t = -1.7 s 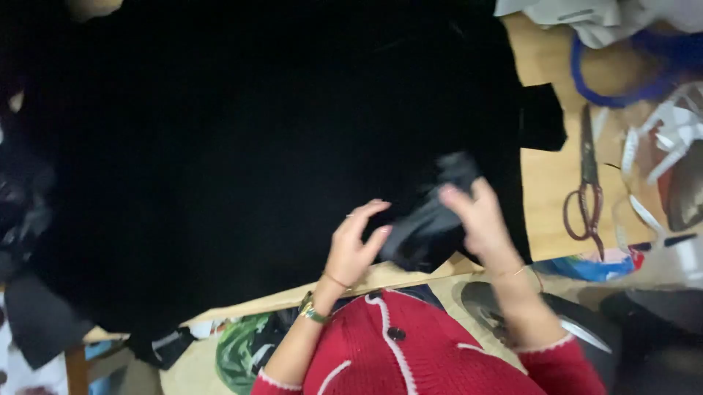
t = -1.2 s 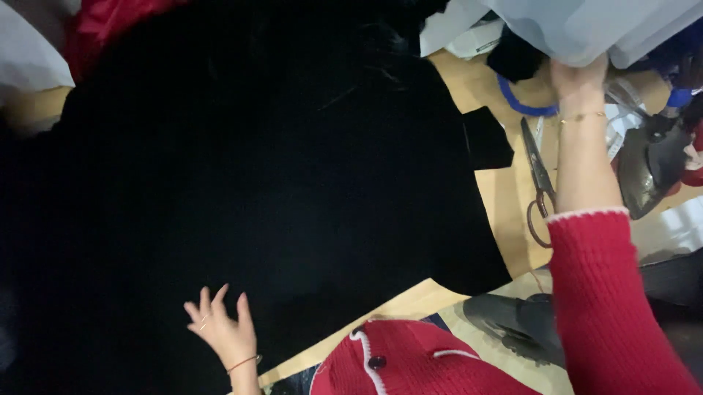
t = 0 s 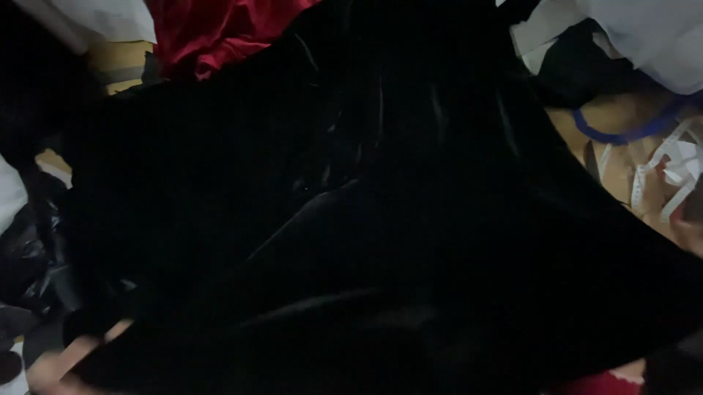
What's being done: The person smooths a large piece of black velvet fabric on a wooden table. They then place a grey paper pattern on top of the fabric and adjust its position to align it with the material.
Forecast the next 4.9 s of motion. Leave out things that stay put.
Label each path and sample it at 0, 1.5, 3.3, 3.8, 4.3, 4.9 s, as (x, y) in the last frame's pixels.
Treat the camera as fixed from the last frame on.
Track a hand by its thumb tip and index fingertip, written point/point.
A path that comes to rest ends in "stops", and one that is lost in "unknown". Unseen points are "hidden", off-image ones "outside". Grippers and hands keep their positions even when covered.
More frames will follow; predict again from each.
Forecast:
large black velvet fabric: (351, 219) (306, 219) (302, 241) (288, 260) (286, 263) (296, 287)
dark fabric scrap: hidden (407, 31) hidden (388, 43) stops
left hand: (112, 373)/(143, 364) (298, 192)/(296, 173) (295, 194)/(295, 191) (302, 199)/(296, 184) (284, 198)/(285, 192) (335, 261)/(332, 246)
right hand: outside/(688, 235) (427, 208)/(427, 175) unknown

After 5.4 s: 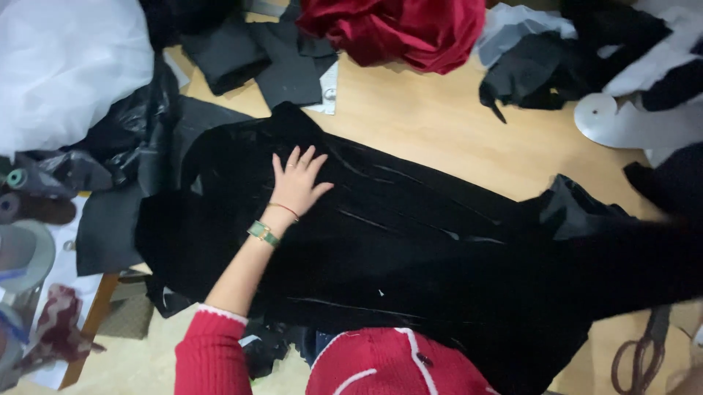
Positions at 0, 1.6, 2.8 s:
large black velvet fabric: (384, 247) hidden (411, 160)

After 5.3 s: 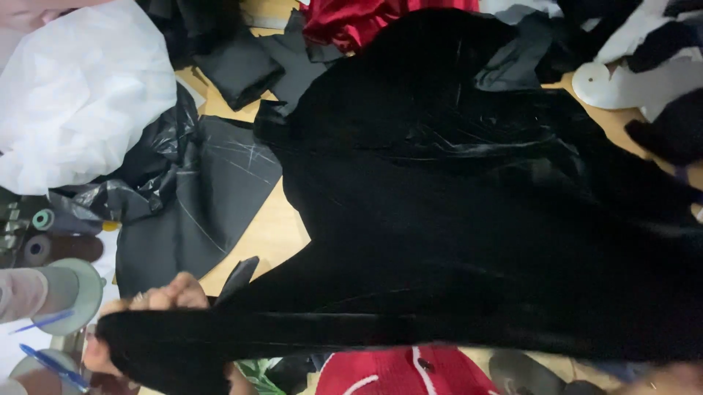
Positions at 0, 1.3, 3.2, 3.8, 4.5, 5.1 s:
large black velvet fabric: (450, 208) (478, 192) (496, 199) (517, 264) (483, 234) (481, 237)
dark fabric scrap: (516, 60) (516, 60) (516, 60) (516, 60) (556, 84) (588, 78)
left hand: (69, 330)/(94, 295) (386, 225)/(388, 218) (357, 120)/(352, 115) (392, 312)/(390, 294) (319, 126)/(309, 108) (339, 153)/(341, 129)

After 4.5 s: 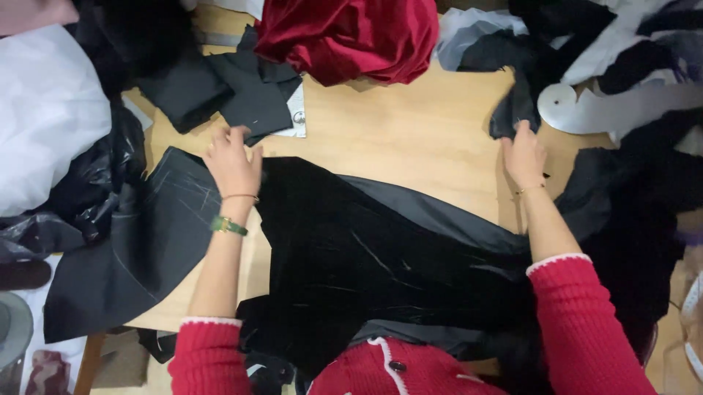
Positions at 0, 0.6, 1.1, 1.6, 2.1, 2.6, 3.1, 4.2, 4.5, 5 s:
large black velvet fabric: (428, 269) (427, 272) (444, 282) (453, 223) (448, 217) (450, 222) (454, 239) (452, 255) (447, 252) (450, 250)
dark fabric scrap: (516, 108) (554, 103) stops
left hand: (262, 153)/(247, 135) (285, 180)/(284, 156) (281, 204)/(286, 196) (281, 116)/(270, 101) (292, 267)/(275, 267) (275, 262)/(265, 265) (268, 263)/(252, 248) (347, 208)/(333, 180) (326, 166)/(309, 139) (294, 129)/(287, 111)
right hand: (504, 139)/(517, 125) (495, 241)/(493, 230) (589, 264)/(586, 255) unknown

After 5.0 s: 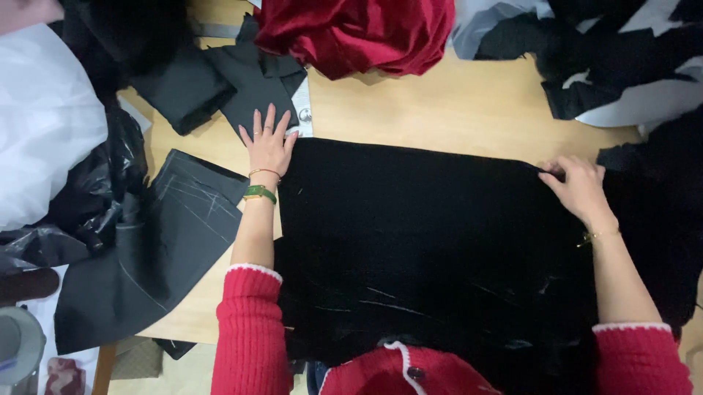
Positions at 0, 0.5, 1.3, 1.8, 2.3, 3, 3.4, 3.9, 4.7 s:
left hand: (296, 131)/(289, 112) (283, 109)/(279, 87) (330, 142)/(316, 117) (390, 285)/(397, 239) (350, 321)/(341, 272) (291, 275)/(276, 247) (341, 326)/(341, 317) (317, 321)/(316, 319) (277, 298)/(275, 269)
right hand: (541, 174)/(545, 173) (544, 171)/(546, 167) (578, 151)/(586, 135) (552, 222)/(565, 202) (550, 241)/(569, 216) (553, 240)/(573, 214) (476, 341)/(476, 331) (481, 382)/(469, 386) (512, 350)/(516, 347)

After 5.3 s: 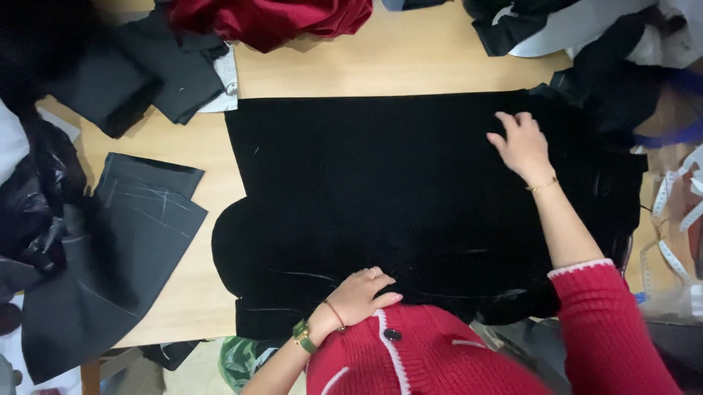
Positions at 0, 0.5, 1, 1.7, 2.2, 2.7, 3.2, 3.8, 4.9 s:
grey pattern piece: (615, 77) (615, 77) (615, 77) (622, 63) (608, 81) (581, 56) (393, 142) (345, 193) (391, 199)
left hand: (398, 298)/(393, 285) (345, 230)/(338, 208) (282, 227)/(253, 205) (281, 226)/(252, 204) (280, 227)/(251, 204) (268, 229)/(238, 212) (330, 221)/(338, 197) (301, 220)/(316, 213) (280, 170)/(281, 173)
right hand: (489, 136)/(496, 115) (480, 114)/(482, 96) (466, 90)/(464, 92) (595, 72)/(621, 55) (592, 68)/(615, 62) (637, 14)/(635, 4) (489, 23)/outside (417, 174)/(420, 160) (496, 166)/(498, 162)

